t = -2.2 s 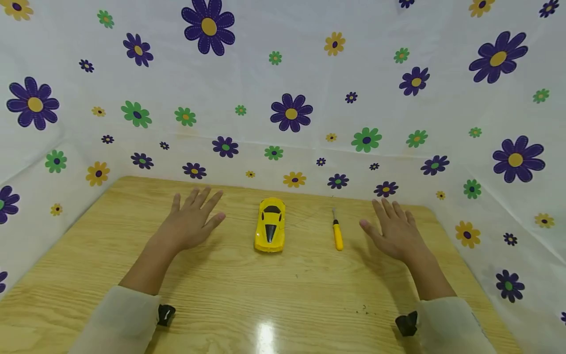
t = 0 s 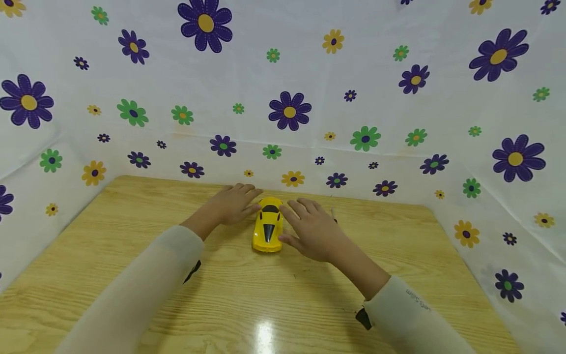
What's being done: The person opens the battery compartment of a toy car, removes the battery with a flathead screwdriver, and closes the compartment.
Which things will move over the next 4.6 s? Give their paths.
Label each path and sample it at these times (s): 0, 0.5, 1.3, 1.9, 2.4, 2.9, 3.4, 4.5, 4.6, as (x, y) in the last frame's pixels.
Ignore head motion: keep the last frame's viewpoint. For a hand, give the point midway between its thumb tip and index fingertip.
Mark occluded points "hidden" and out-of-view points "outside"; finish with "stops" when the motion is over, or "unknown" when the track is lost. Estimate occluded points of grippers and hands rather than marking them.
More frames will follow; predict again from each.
yellow toy car: (268, 224) (268, 224) (267, 225) (264, 225) (260, 225) (258, 226) (253, 226) (244, 231) (243, 232)
left hand: (265, 198) (270, 197) (273, 206) (266, 207) (254, 210) (245, 217) (246, 218) (239, 231) (237, 232)
right hand: (281, 222) (271, 240) (267, 245) (268, 244) (270, 241) (272, 240) (271, 240) (265, 242) (264, 242)

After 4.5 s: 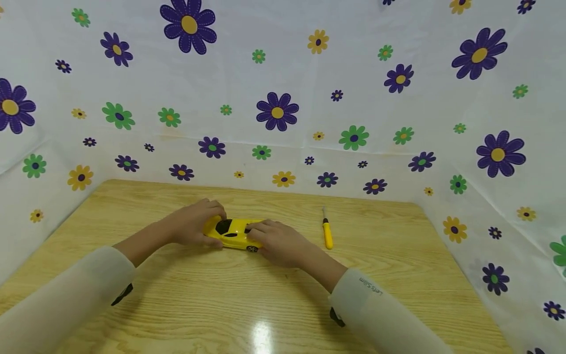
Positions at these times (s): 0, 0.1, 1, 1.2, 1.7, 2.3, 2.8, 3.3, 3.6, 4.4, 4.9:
yellow toy car: (234, 233) (233, 234) (224, 239) (221, 243) (217, 255) (214, 256) (212, 256) (210, 249) (211, 245) (215, 238) (216, 238)
left hand: (229, 232) (227, 234) (219, 240) (215, 244) (211, 255) (209, 255) (205, 254) (197, 246) (193, 244) (191, 232) (191, 229)
right hand: (256, 243) (255, 243) (243, 245) (239, 249) (238, 262) (237, 264) (235, 264) (237, 254) (238, 247) (247, 235) (249, 234)

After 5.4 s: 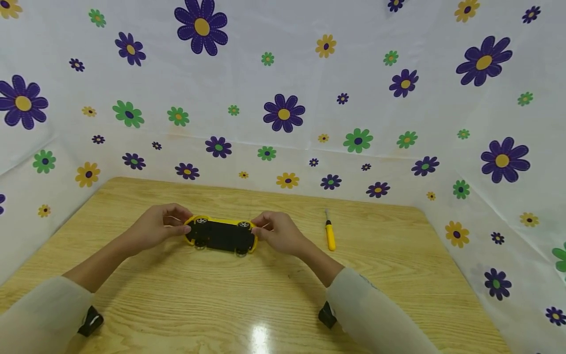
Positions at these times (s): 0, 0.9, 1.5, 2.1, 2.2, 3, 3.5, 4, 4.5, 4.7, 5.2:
black battery cover: (221, 235) (223, 226) stops
left hand: (196, 223) (199, 219) (200, 218) (200, 217) (200, 217) (219, 231) (217, 229) (217, 226) (217, 226) (217, 226) (218, 220)
right hand: (254, 227) (255, 219) (256, 218) (256, 219) (257, 219) (258, 224) (257, 233) (251, 244) (237, 246) (235, 249) (233, 250)

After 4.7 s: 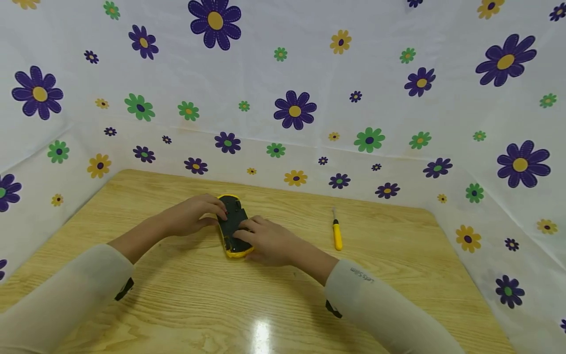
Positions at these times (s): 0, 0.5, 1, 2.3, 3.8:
right hand: (242, 246) (241, 246) (236, 247) (233, 228) (241, 217)

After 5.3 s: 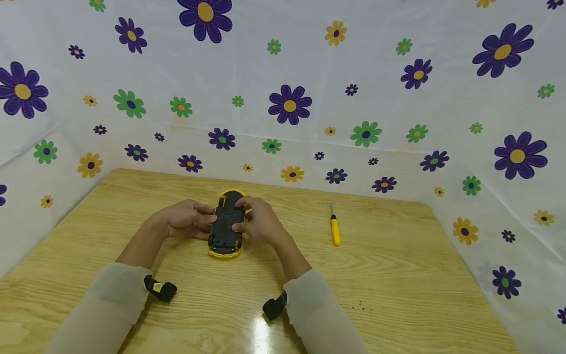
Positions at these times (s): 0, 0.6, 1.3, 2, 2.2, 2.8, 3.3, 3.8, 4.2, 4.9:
black battery cover: (229, 220) (229, 218) (234, 207) (259, 200) (269, 199) (284, 201) (284, 208) stops
right hand: (237, 215) (240, 212) (249, 200) (271, 193) (279, 192) (294, 194) (294, 198) stops

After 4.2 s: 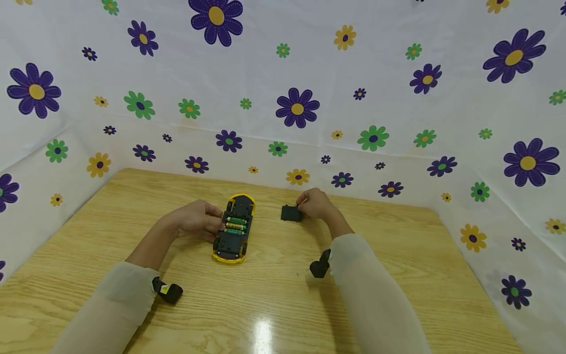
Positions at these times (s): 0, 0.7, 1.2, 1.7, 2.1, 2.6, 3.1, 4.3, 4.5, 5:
yellow-handled flathead screwdriver: (340, 230) (340, 230) (340, 230) (340, 230) (340, 230) (339, 231) (339, 230) (332, 208) (326, 209) (306, 208)
right hand: (299, 205) (300, 203) (319, 201) (338, 206) (340, 216) (337, 221) (335, 225) (328, 209) (322, 209) (304, 209)

